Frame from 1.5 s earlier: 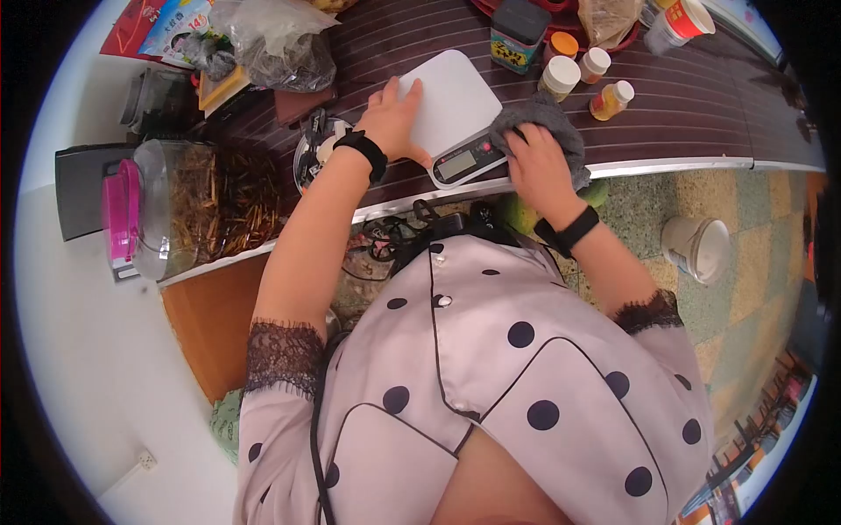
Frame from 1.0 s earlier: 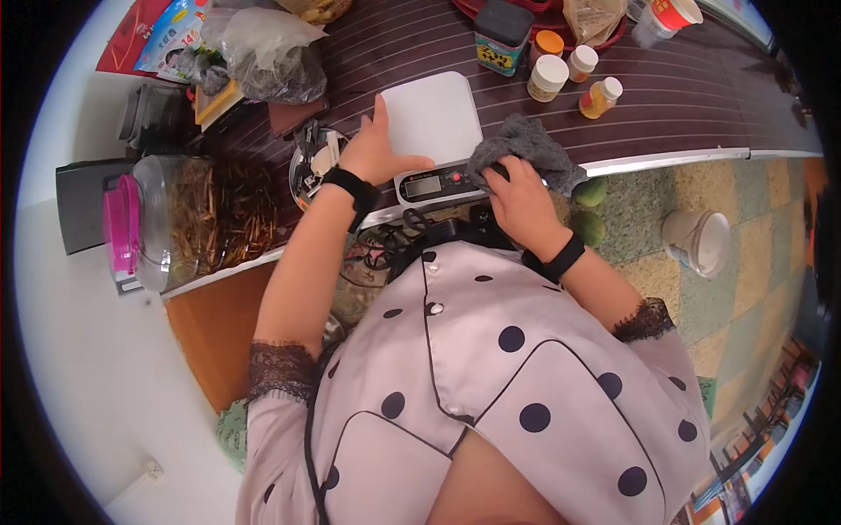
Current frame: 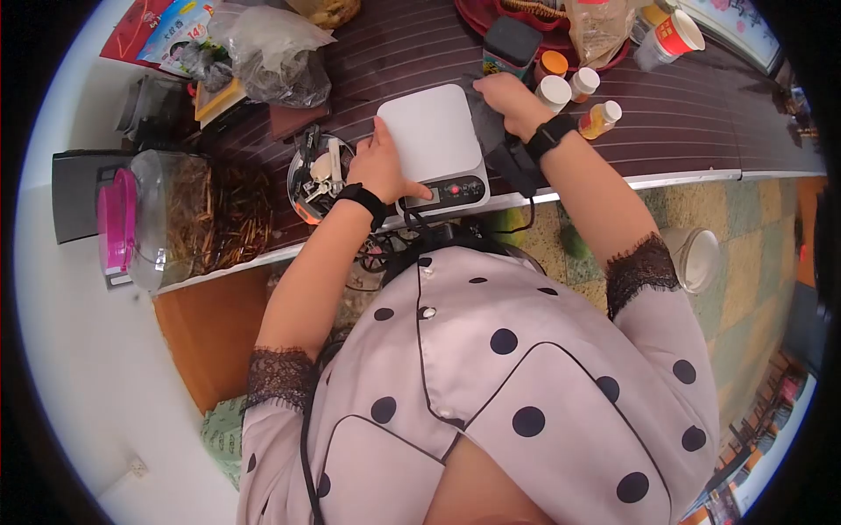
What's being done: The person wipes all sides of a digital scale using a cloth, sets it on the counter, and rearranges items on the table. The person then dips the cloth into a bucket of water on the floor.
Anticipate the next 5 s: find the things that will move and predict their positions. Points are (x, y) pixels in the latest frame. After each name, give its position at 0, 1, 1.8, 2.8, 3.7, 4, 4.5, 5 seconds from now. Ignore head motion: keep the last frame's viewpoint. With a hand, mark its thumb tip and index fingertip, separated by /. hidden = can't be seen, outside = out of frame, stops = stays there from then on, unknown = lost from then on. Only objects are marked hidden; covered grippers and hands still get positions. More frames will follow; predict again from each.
white digital scale: (434, 147) (432, 148) (434, 147) (428, 149) (423, 156) (410, 150) (418, 159) (421, 166)
gray fluffy cloth: (489, 125) (485, 119) (494, 138) (492, 161) (448, 96) (445, 125) (427, 102) (399, 97)
left hand: (425, 197)/(372, 120) (423, 199)/(376, 119) (422, 199)/(377, 118) (422, 202)/(375, 121) (421, 200)/(374, 122) (422, 200)/(369, 134) (421, 199)/(377, 161) (420, 200)/(378, 159)
right hand: (472, 83)/(469, 96) (483, 89)/(487, 87) (502, 119)/(497, 111) (474, 194)/(460, 172) (415, 131)/(405, 118) (463, 196)/(447, 185) (437, 149)/(421, 137) (402, 133)/(392, 125)

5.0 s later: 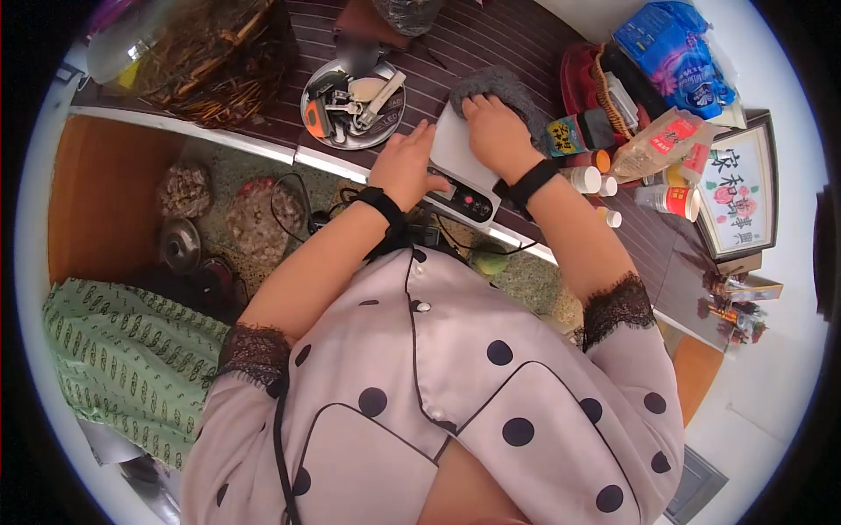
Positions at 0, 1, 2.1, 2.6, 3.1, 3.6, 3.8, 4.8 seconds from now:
white digital scale: (464, 160) (476, 154) (474, 153) (475, 163) (469, 169) (461, 178) (470, 177) (483, 184)
gray fluffy cloth: (494, 94) (479, 108) (503, 133) (528, 106) (509, 101) (484, 81) (471, 76) (486, 89)
left hand: (439, 186)/(431, 126) (437, 184)/(432, 125) (431, 183)/(441, 128) (437, 182)/(441, 117) (430, 198)/(441, 127) (433, 199)/(431, 121) (431, 187)/(422, 109) (439, 192)/(439, 105)
right hand: (470, 121)/(465, 109) (460, 168)/(454, 155) (478, 207)/(475, 182) (524, 152)/(522, 138) (510, 127)/(507, 129) (446, 109)/(441, 106) (471, 108)/(466, 107) (514, 112)/(506, 106)

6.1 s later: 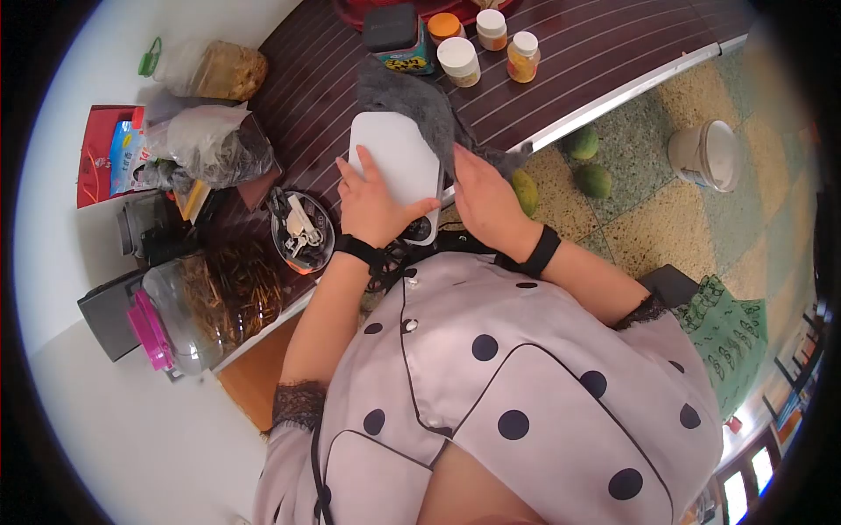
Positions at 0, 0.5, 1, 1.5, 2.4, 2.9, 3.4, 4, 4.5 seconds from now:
white digital scale: (398, 168) (397, 170) (390, 182) (333, 201) (331, 239) (295, 264) (295, 275) (303, 281) (301, 283)
gray fluffy cloth: (420, 108) (421, 96) (423, 108) (421, 137) (341, 180) (304, 160) (257, 252) (259, 254) (263, 244)
left hand: (432, 208)/(354, 149) (428, 206)/(351, 148) (359, 187)/(353, 176) (329, 255)/(298, 227) (349, 254)/(310, 210) (305, 320)/(275, 267) (315, 279)/(292, 256) (314, 283)/(271, 258) (320, 293)/(275, 270)
right hand: (460, 185)/(457, 150) (452, 155)/(450, 124) (449, 159)/(438, 142) (437, 151)/(420, 136) (357, 241)/(328, 178) (308, 208)/(297, 154) (293, 321)/(280, 288) (307, 318)/(278, 289) (304, 292)/(270, 272)

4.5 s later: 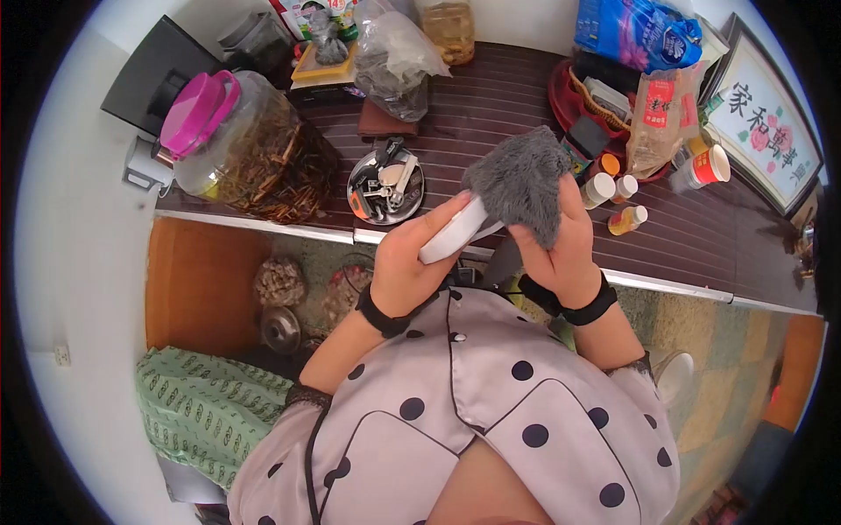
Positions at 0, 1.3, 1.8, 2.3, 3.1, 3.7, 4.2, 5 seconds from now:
white digital scale: (467, 223) (457, 202) (453, 214) (455, 210) (457, 212) (421, 165) (422, 138) (371, 128)
gray fluffy cloth: (522, 181) (524, 155) (513, 171) (516, 168) (497, 167) (548, 159) (524, 168) (503, 139)
left hand: (465, 242)/(464, 197) (452, 217)/(456, 170) (457, 223)/(459, 177) (457, 223)/(459, 178) (452, 229)/(455, 181) (364, 212)/(354, 179) (326, 195)/(368, 161) (331, 148)/(360, 128)
right hand: (500, 231)/(505, 198) (505, 203)/(512, 173) (489, 217)/(495, 183) (492, 219)/(498, 185) (479, 198)/(485, 167) (585, 135)/(555, 130) (508, 150)/(506, 125) (483, 170)/(482, 148)

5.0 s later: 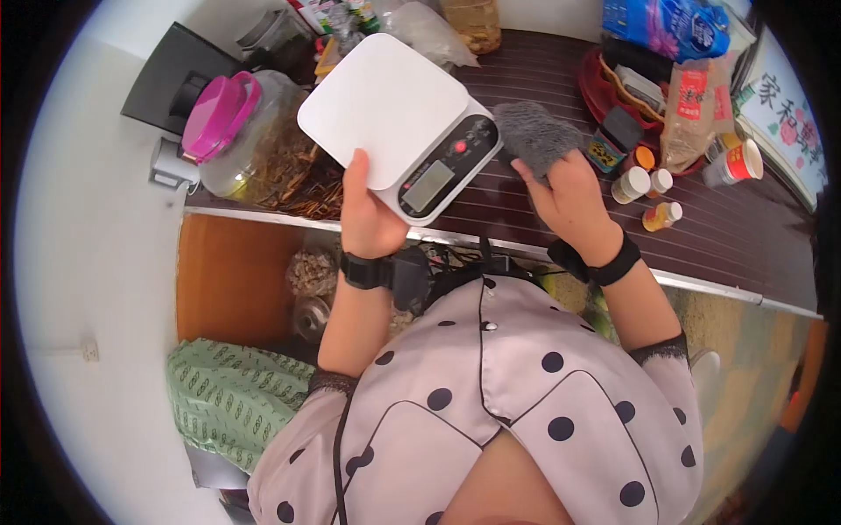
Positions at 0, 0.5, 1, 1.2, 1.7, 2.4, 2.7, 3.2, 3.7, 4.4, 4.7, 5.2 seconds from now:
white digital scale: (398, 126) (410, 133) (439, 130) (430, 115) (410, 126) (412, 142) (400, 136) (426, 161) (455, 197) (459, 201) (457, 204) (496, 234)
gray fluffy cloth: (536, 135) (539, 125) (550, 132) (495, 197) (537, 187) (551, 210) (566, 194) (548, 206) (576, 135) (598, 178) (588, 176) (590, 193)
left hand: (357, 149)/(387, 125) (370, 148)/(406, 122) (386, 146)/(432, 129) (387, 141)/(435, 124) (382, 171)/(413, 134) (347, 177)/(392, 148) (338, 182)/(376, 147) (380, 209)/(386, 172) (423, 251)/(424, 202) (427, 256)/(418, 198) (423, 257)/(409, 197) (450, 274)/(445, 224)
right hand: (516, 168)/(515, 145) (509, 166)/(504, 136) (507, 174)/(511, 139) (473, 236)/(451, 207) (517, 215)/(516, 178) (536, 243)/(534, 212) (567, 208)/(559, 183) (531, 205)/(530, 182) (553, 145)/(547, 136) (609, 190)/(587, 169) (571, 202)/(565, 166) (574, 211)/(570, 190)

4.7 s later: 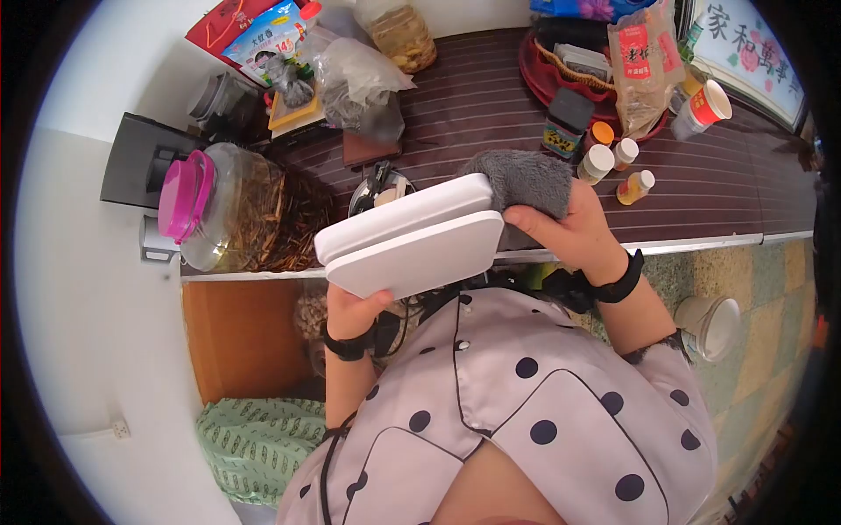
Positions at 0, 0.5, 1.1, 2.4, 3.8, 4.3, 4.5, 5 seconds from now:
white digital scale: (411, 236) (449, 261) (432, 267) (413, 216) (370, 184) (373, 180) (375, 176) (365, 179)
gray fluffy cloth: (523, 182) (531, 198) (473, 231) (518, 192) (447, 243) (472, 172) (463, 197) (453, 210)
left hand: (388, 296)/(366, 240) (419, 305)/(403, 259) (418, 293)/(414, 250) (430, 268)/(427, 230) (343, 248)/(361, 215) (350, 245)/(365, 209) (350, 243)/(363, 208) (344, 248)/(354, 212)
right hand: (509, 215)/(497, 179) (518, 222)/(510, 201) (471, 283)/(452, 244) (493, 211)/(486, 177) (459, 266)/(430, 238) (473, 205)/(459, 181) (467, 217)/(471, 199) (442, 265)/(461, 255)

